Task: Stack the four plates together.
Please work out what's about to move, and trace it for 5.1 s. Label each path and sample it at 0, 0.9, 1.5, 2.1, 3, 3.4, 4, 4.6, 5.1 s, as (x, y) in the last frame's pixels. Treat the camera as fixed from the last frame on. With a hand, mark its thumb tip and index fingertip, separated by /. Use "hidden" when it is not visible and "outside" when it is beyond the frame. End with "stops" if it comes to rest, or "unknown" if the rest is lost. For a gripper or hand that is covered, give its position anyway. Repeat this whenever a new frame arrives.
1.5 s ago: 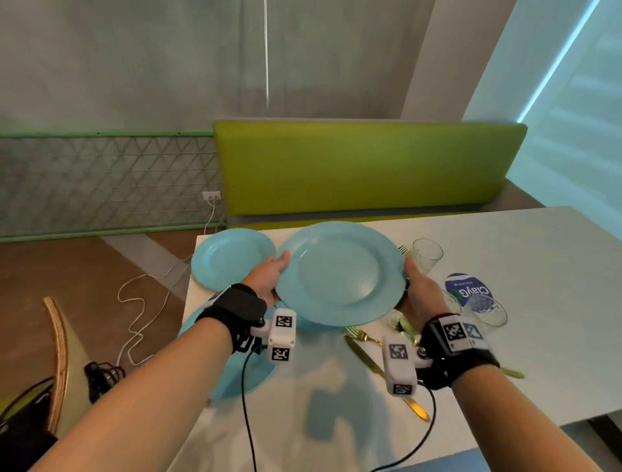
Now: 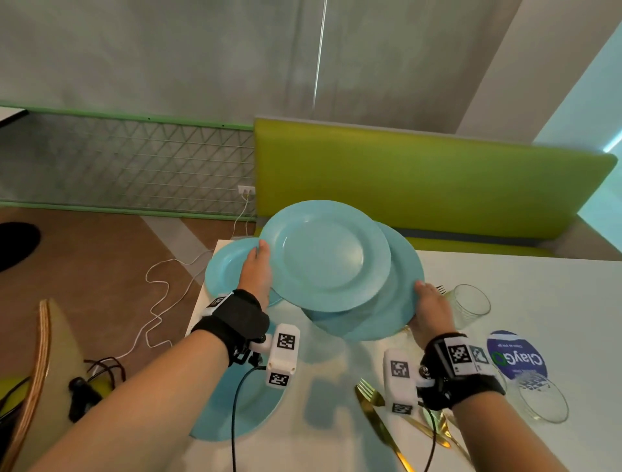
light blue plate: (326, 255) (371, 295) (362, 305) (343, 295) (361, 282) (355, 287) (329, 273) (295, 278) (275, 284)
light blue plate: (236, 394) (242, 375) (239, 372) (284, 298) hidden hidden hidden hidden hidden
light blue plate: (235, 270) (235, 270) (235, 270) (235, 270) (250, 271) (253, 261) (305, 274) hidden hidden
left hand: (262, 239)/(273, 239) (232, 318)/(215, 319) (204, 374)/(193, 367) (252, 268)/(269, 268) (230, 300)/(228, 309) (239, 287)/(240, 281) (261, 260)/(268, 249) (236, 259)/(253, 262) (230, 279)/(236, 281)
right hand: (415, 281)/(401, 287) (438, 289)/(422, 286) (427, 294)/(411, 295) (409, 277)/(389, 285) (416, 276)/(402, 277) (410, 274)/(396, 272) (386, 257)/(379, 254) (346, 274)/(334, 269) (313, 279)/(309, 279)

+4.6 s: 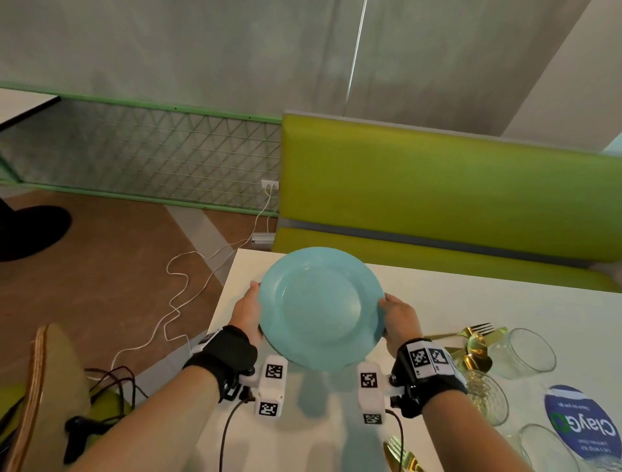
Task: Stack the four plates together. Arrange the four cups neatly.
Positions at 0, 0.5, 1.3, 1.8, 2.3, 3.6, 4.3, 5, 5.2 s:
light blue plate: (321, 308) (297, 307) (284, 300) stops
clear drinking glass: (483, 398) (483, 398) (483, 398) (483, 398) (483, 398) (372, 339) (243, 356) (238, 361) (238, 361)
clear drinking glass: (542, 452) (542, 452) (542, 452) (542, 452) (542, 452) (492, 385) (334, 353) (291, 365) (293, 363)
left hand: (256, 282)/(275, 284) (248, 298)/(254, 298) (245, 298)/(242, 296) (291, 284)/(290, 276) (465, 435)/(438, 379) (382, 365)/(360, 327) (260, 379)/(236, 348) (244, 396)/(208, 354) (241, 397)/(201, 353)
right hand: (381, 307)/(367, 299) (339, 306)/(336, 305) (315, 294)/(319, 293) (385, 284)/(385, 271) outside/(585, 470) (461, 404)/(500, 381) (313, 378)/(342, 349) (274, 391)/(304, 359) (277, 391)/(314, 350)

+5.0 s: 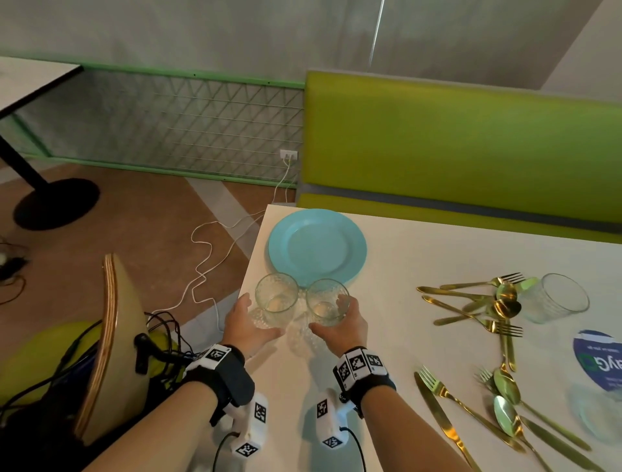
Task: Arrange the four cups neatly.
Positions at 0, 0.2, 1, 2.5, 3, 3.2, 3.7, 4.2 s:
clear drinking glass: (553, 298) (553, 298) (553, 298) (483, 290) (286, 360) (267, 351) (265, 342) (266, 342)
clear drinking glass: (600, 413) (600, 413) (600, 413) (594, 354) (408, 342) (365, 345) (328, 347) (322, 347)
left hand: (283, 330)/(247, 295) (281, 330)/(242, 293) (525, 334)/(504, 308) (505, 325)/(466, 275) (312, 401)/(280, 349) (286, 383)/(258, 338) (286, 373)/(259, 327) (284, 381)/(254, 343)
right hand: (311, 325)/(337, 300) (315, 325)/(347, 292) outside (569, 370)/(608, 353) (382, 367)/(416, 339) (340, 371)/(373, 340) (306, 375)/(337, 341) (304, 383)/(345, 334)

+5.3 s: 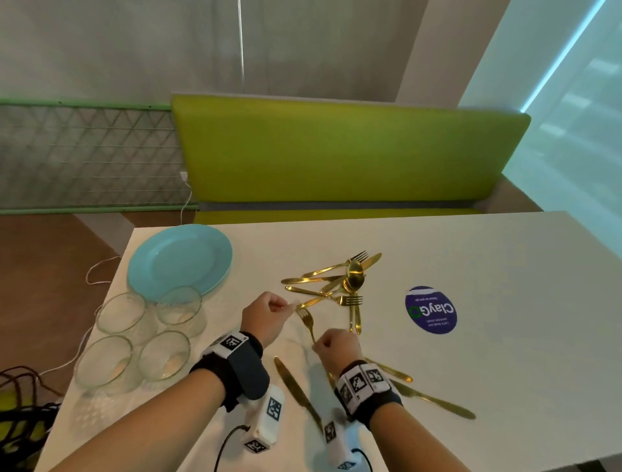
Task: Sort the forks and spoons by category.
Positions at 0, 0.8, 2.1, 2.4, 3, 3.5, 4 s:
gold fork: (313, 336) (312, 310) (297, 296) hidden hidden hidden hidden
gold spoon: hidden (371, 394) (306, 295) hidden hidden hidden hidden
gold fork: (326, 296) (326, 296) hidden hidden (315, 295) (294, 276) hidden
bunch of gold forks and spoons: hidden hidden hidden (287, 289) (259, 278) (286, 280) (285, 281)
left hand: (294, 301)/(287, 305) (312, 294)/(323, 311) (301, 281)/(315, 298) (288, 286)/(301, 291) (261, 279)/(272, 281) (287, 277)/(296, 286) (285, 280)/(295, 287)
right hand: (316, 341)/(318, 346) (365, 381)/(370, 377) (304, 291)/(309, 301) (306, 284)/(305, 290) (317, 289)/(318, 290) (296, 290)/(293, 293) (336, 265)/(336, 264)

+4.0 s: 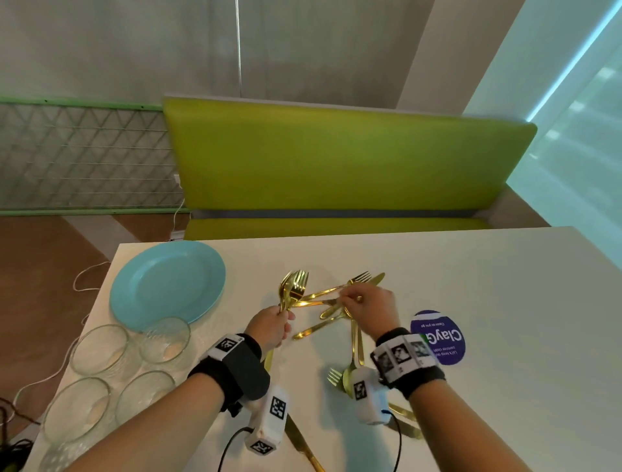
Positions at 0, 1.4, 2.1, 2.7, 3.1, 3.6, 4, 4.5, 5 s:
gold fork: (348, 382) (341, 321) hidden hidden hidden hidden hidden hidden hidden
gold spoon: (353, 362) hidden hidden (352, 364) (338, 372) (312, 328) hidden hidden hidden
gold spoon: (360, 336) (360, 336) (360, 336) (360, 336) (360, 336) (360, 336) (360, 336) (362, 328) (328, 315)
bunch of gold forks and spoons: (283, 311) (285, 324) (288, 323) (280, 324) (271, 326) (293, 325) (287, 325) (290, 321) (295, 319)
left hand: (283, 310)/(294, 318) (286, 318)/(298, 324) (289, 315)/(298, 323) (283, 314)/(291, 321) (276, 318)/(282, 326) (301, 317)/(308, 325) (291, 319)/(298, 327) (296, 316)/(299, 324) (302, 314)/(309, 321)
right hand: (339, 295)/(338, 293) (338, 327)/(340, 332) (322, 317)/(323, 317) (359, 352)/(351, 345) (343, 355)/(340, 354) (306, 328)/(311, 332) (328, 320)/(325, 325) (363, 331)/(367, 337) (325, 317)/(327, 325)

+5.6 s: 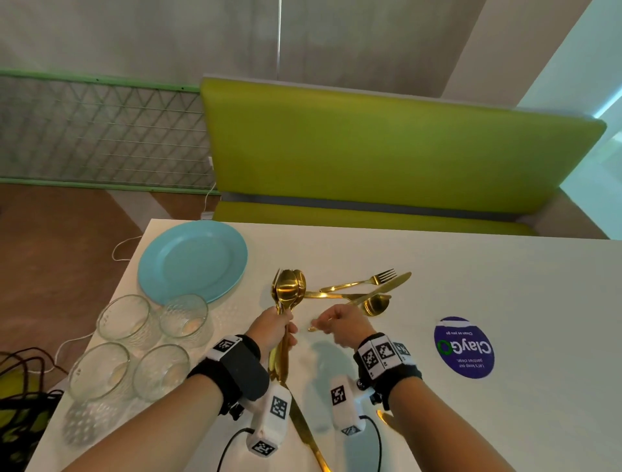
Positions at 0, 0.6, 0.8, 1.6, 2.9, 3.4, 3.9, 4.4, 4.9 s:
gold fork: (359, 282) (359, 282) (359, 282) (360, 282) (297, 295) hidden hidden hidden hidden
bunch of gold forks and spoons: (284, 317) (271, 317) (279, 312) (273, 308) (283, 300) (277, 332) (237, 338) stops
left hand: (289, 309)/(294, 317) (279, 308)/(281, 317) (288, 303)/(289, 311) (275, 296)/(284, 305) (284, 282)/(295, 295) (285, 326)/(290, 334) (233, 354)/(226, 352) (222, 355)/(219, 348) (230, 356)/(213, 341)
right hand: (311, 317)/(318, 322) (351, 319)/(350, 324) (350, 310)/(351, 320) (318, 291)/(322, 297) (287, 291)/(299, 304) (295, 312)/(307, 330) (329, 333)/(337, 346) (330, 340)/(338, 352) (340, 354)/(347, 366)

